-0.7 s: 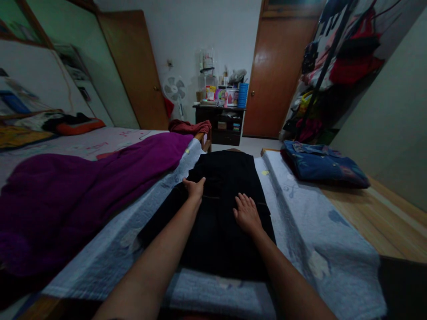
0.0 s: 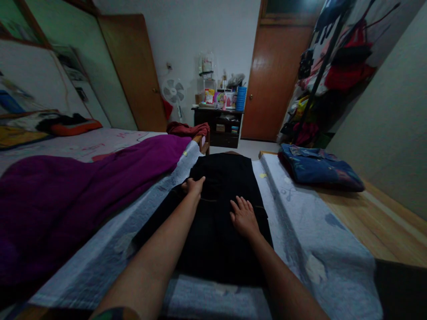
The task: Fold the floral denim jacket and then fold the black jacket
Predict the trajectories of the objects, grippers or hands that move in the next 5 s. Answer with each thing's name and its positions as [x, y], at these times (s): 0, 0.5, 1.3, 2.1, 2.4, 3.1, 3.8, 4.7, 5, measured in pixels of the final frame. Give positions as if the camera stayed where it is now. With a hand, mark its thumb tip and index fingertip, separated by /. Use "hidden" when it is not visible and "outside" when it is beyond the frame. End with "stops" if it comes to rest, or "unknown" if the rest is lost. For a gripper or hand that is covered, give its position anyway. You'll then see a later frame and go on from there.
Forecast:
black jacket: [223, 207] [223, 207] [219, 209] [225, 211] [230, 208] stops
right hand: [232, 212]/[231, 201] [231, 212]/[231, 201] [256, 188]/[264, 191] [272, 165]/[279, 157] [285, 172]/[292, 164] unknown

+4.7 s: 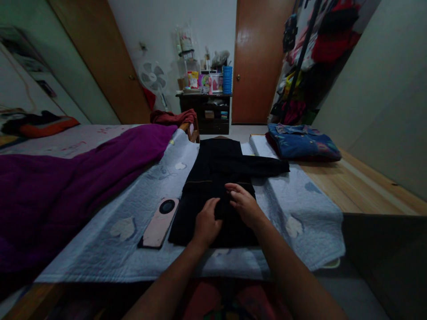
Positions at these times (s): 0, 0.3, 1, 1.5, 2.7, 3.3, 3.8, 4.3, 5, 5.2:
left hand: [223, 215]/[221, 197] [211, 200]/[210, 198] [220, 215]/[222, 204] [223, 232]/[231, 212] [223, 234]/[226, 213] [225, 234]/[226, 216] stops
right hand: [233, 193]/[227, 185] [250, 201]/[243, 194] [241, 220]/[236, 208] [248, 213]/[242, 203] [235, 210]/[230, 202] [234, 219]/[229, 219] [237, 232]/[231, 230] [238, 230]/[229, 230] [236, 227]/[234, 229] [241, 215]/[240, 219]

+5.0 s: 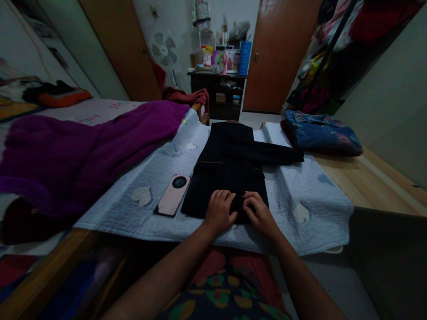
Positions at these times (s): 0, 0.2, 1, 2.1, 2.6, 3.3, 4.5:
left hand: [235, 211]/[237, 196] [235, 211]/[238, 194] [236, 212]/[238, 195] [240, 214]/[240, 196] [240, 214]/[240, 197] [222, 160]/[218, 155] [214, 158]/[217, 156]
right hand: [246, 206]/[244, 208] [253, 196]/[251, 199] [243, 209]/[242, 210] [233, 164]/[232, 164] [238, 158]/[237, 162] [270, 183]/[266, 184] [224, 160]/[219, 159]

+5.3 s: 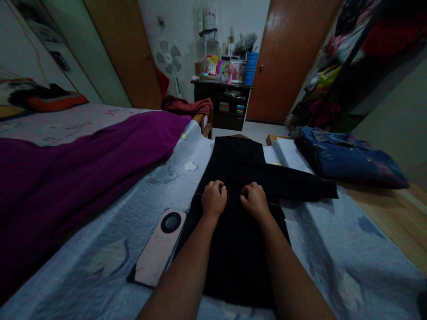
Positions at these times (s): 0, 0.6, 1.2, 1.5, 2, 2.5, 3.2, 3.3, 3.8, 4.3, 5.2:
left hand: [223, 187]/[224, 186] [219, 189]/[224, 185] [211, 184]/[219, 178] [219, 188]/[225, 182] [217, 186]/[218, 179] [214, 194]/[217, 184] [221, 201]/[217, 187] [222, 202]/[218, 188] [223, 203]/[217, 189] [230, 221]/[228, 206] [226, 229]/[230, 210]
right hand: [243, 195]/[242, 194] [233, 194]/[227, 190] [228, 194]/[229, 198] [226, 192]/[229, 195] [229, 191]/[228, 192] [228, 190]/[228, 188] [224, 190]/[226, 190] [224, 191]/[227, 192] [224, 245]/[223, 235] [270, 240]/[272, 226] [250, 274]/[248, 235]

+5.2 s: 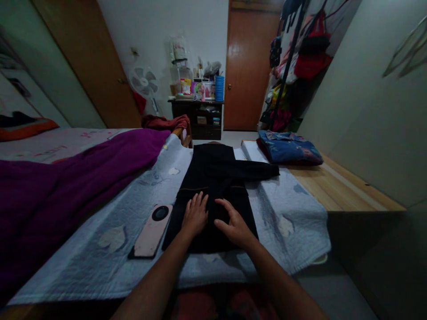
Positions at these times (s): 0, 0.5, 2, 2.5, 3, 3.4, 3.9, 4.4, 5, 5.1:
left hand: [205, 210]/[207, 196] [219, 224]/[214, 196] [216, 238]/[227, 217] [218, 240]/[228, 219] [228, 238]/[228, 220] [224, 232]/[225, 227] [227, 237]/[229, 220] [225, 234]/[226, 218] [178, 227]/[177, 215] [178, 225]/[177, 211]
right hand: [217, 222]/[215, 201] [222, 228]/[221, 193] [245, 228]/[238, 227] [244, 211]/[241, 205] [239, 217]/[239, 203] [223, 218]/[219, 213] [246, 218]/[247, 220] [231, 207]/[234, 195] [198, 223]/[193, 209] [198, 224]/[194, 211]

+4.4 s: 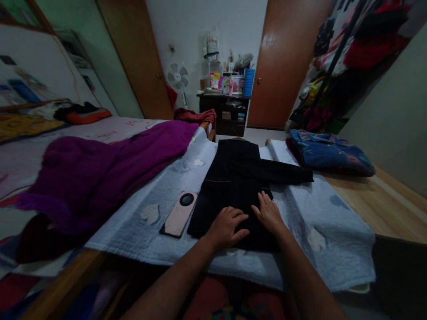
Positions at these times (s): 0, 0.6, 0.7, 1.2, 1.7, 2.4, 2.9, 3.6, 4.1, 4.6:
left hand: [248, 232]/[249, 216] [202, 215]/[202, 204] [203, 214]/[202, 201] [228, 222]/[232, 207] [213, 222]/[220, 207] [196, 210]/[199, 202] [214, 202]/[214, 190] [232, 189]/[228, 178] stops
right hand: [254, 206]/[258, 194] [221, 215]/[217, 202] [221, 216]/[217, 203] [228, 209]/[224, 194] [229, 211]/[223, 199] [224, 217]/[218, 208] [225, 218]/[218, 209] [240, 184]/[239, 182] [239, 181]/[236, 183] [253, 149]/[251, 152]

